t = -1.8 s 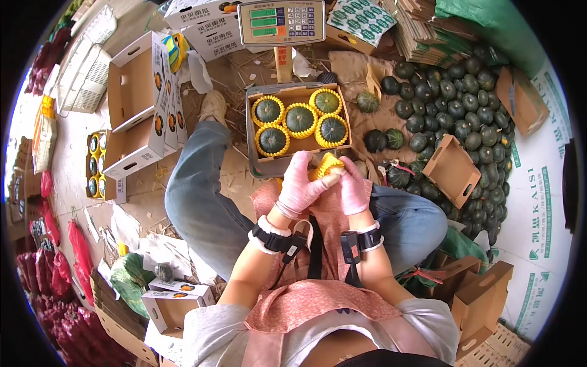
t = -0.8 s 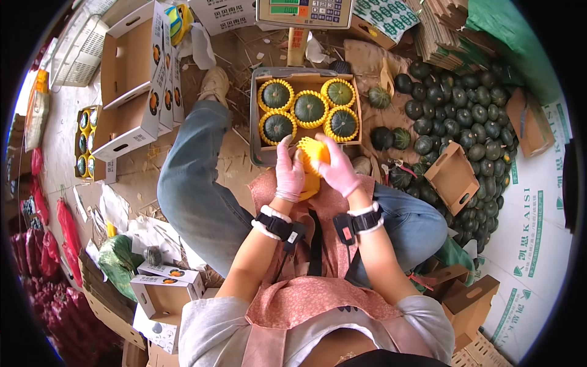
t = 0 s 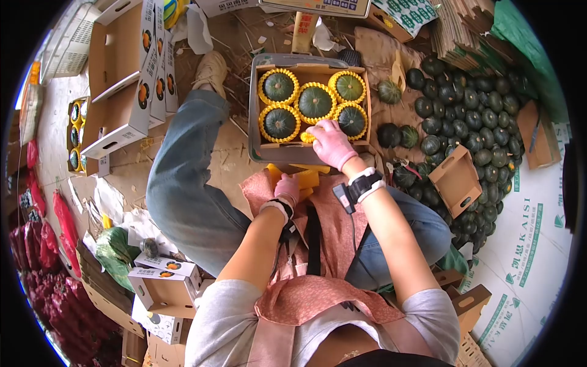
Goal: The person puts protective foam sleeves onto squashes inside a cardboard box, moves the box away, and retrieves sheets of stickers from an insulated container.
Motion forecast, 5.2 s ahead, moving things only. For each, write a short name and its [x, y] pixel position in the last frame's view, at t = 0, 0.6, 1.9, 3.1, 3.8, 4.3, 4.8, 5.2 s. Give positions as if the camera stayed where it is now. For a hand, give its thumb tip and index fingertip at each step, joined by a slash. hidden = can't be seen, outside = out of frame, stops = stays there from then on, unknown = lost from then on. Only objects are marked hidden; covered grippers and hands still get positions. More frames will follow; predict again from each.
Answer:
yellow foam sleeve: [309, 137] [316, 132] [316, 132] [316, 132] [316, 132] [310, 164] [309, 148] outside
yellow foam sleeve: [303, 181] [310, 198] [318, 154] [316, 71] [307, 79] [308, 105] [324, 57] hidden
cardboard box of squashes: [313, 106] [313, 106] [313, 106] [313, 106] [311, 104] [308, 136] [318, 106] outside
left hand: [306, 190]/[292, 175] [324, 176]/[321, 174] [309, 171]/[307, 159] [309, 139]/[329, 154] [297, 137]/[305, 145] [298, 170]/[299, 167] [281, 151]/[297, 137] outside
right hand: [317, 140]/[311, 129] [320, 187]/[322, 178] [328, 165]/[333, 158] [321, 80]/[326, 64] [317, 78]/[312, 71] [355, 147]/[361, 138] [379, 141]/[386, 130] [446, 122]/[452, 87]

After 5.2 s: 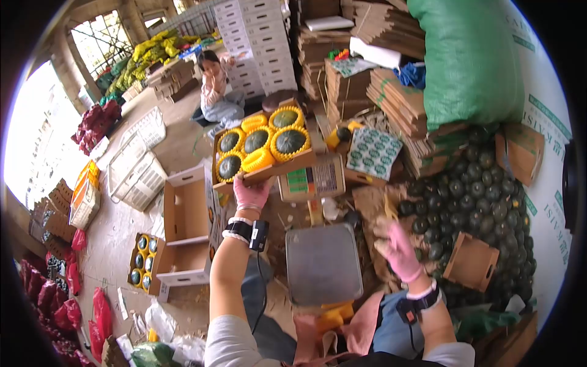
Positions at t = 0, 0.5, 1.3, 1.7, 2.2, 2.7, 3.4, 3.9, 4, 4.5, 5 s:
yellow foam sleeve: [258, 161] [255, 141] hidden hidden hidden hidden hidden hidden hidden hidden hidden
cardboard box of squashes: [260, 147] [259, 133] [229, 194] stops
left hand: [242, 171]/[252, 163] [240, 146]/[247, 146] unknown
right hand: [380, 241]/[383, 218] [362, 241]/[364, 226] [347, 265]/[342, 259] [361, 237]/[359, 233] [383, 258]/[383, 254] [377, 265]/[387, 266] [378, 269]/[388, 269] [381, 267]/[390, 268] [381, 265]/[390, 266] [382, 264]/[392, 265] [384, 263]/[394, 262]

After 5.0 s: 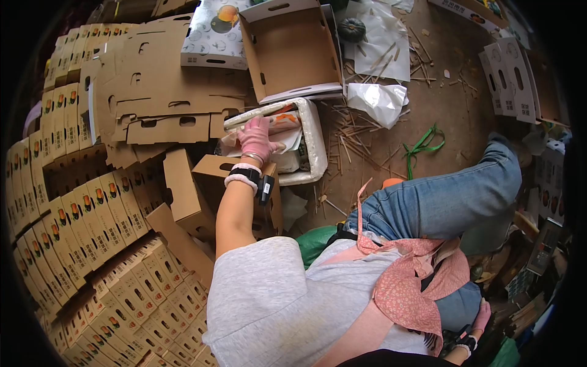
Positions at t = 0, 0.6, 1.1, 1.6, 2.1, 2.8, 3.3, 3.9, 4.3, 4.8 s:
plastic pack of orange stickers: [266, 128] [259, 132] [266, 140] [279, 42] hidden [507, 220] [509, 225] [506, 221] [502, 205] [502, 196]
left hand: [281, 147]/[268, 120] [280, 137]/[278, 131] [281, 164]/[280, 161] [258, 49]/[252, 40] unknown
right hand: [483, 299]/[479, 304] [484, 298]/[479, 305] [481, 299]/[476, 306] [489, 284]/[503, 276] [541, 278]/[551, 265] [478, 269]/[470, 267] [488, 283]/[488, 280] [492, 264]/[498, 264] [481, 243]/[491, 237] [496, 229]/[504, 221]

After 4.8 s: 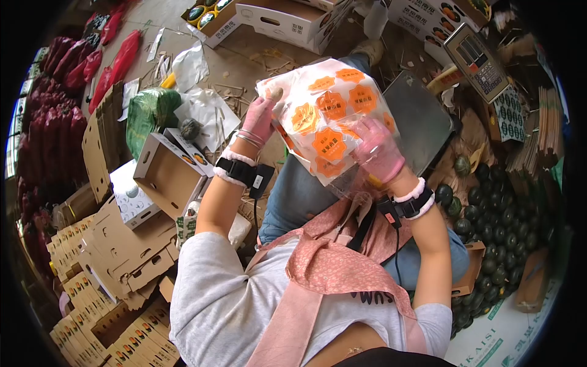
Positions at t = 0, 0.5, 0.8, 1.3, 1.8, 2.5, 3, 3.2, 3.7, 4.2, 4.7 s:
plastic pack of orange stickers: [328, 117] [322, 100] [331, 121] [346, 128] [363, 121] [469, 145] [505, 168] [510, 159] [506, 162] [507, 161] [514, 148]
loose orange sticker sheets: hidden [363, 185] [554, 178] [293, 94] [308, 110] [349, 52] outside hidden outside outside outside
left hand: [272, 91]/[282, 92] [275, 96]/[279, 95] [281, 86]/[287, 88] [226, 93]/[267, 81] [267, 95]/[276, 92] [294, 8]/[306, 8] unknown
right hand: [351, 145]/[347, 131] [411, 236]/[408, 221] [550, 237]/[551, 229] [313, 148]/[309, 142] [323, 171]/[323, 144] [489, 178]/[488, 165] [508, 204]/[512, 197] [513, 192]/[515, 187] [511, 195]/[510, 195] [511, 193]/[511, 193] [519, 193]/[519, 181]

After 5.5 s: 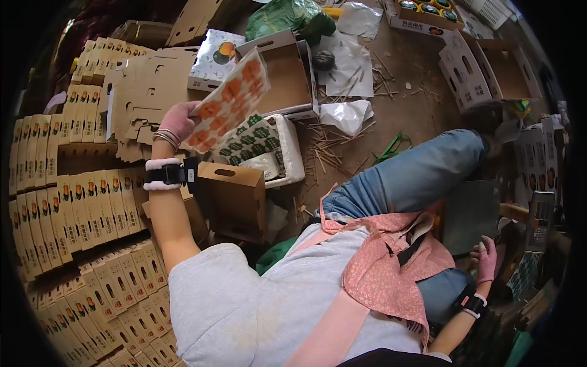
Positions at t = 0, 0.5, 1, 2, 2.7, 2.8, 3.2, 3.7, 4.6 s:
plastic pack of orange stickers: [229, 101] [244, 143] hidden hidden hidden hidden hidden hidden hidden
left hand: [200, 122]/[208, 110] [236, 110]/[237, 104] [456, 119]/[466, 114] [548, 185]/[549, 153] [503, 239]/[504, 244] [499, 242]/[499, 246] [500, 248]/[501, 246] [500, 229]/[503, 229] [495, 226]/[495, 227]
right hand: [481, 243]/[482, 236] [467, 260]/[468, 258] [486, 315]/[489, 310] [433, 350]/[434, 350] [426, 352]/[418, 346] [421, 351]/[415, 347] outside outside outside

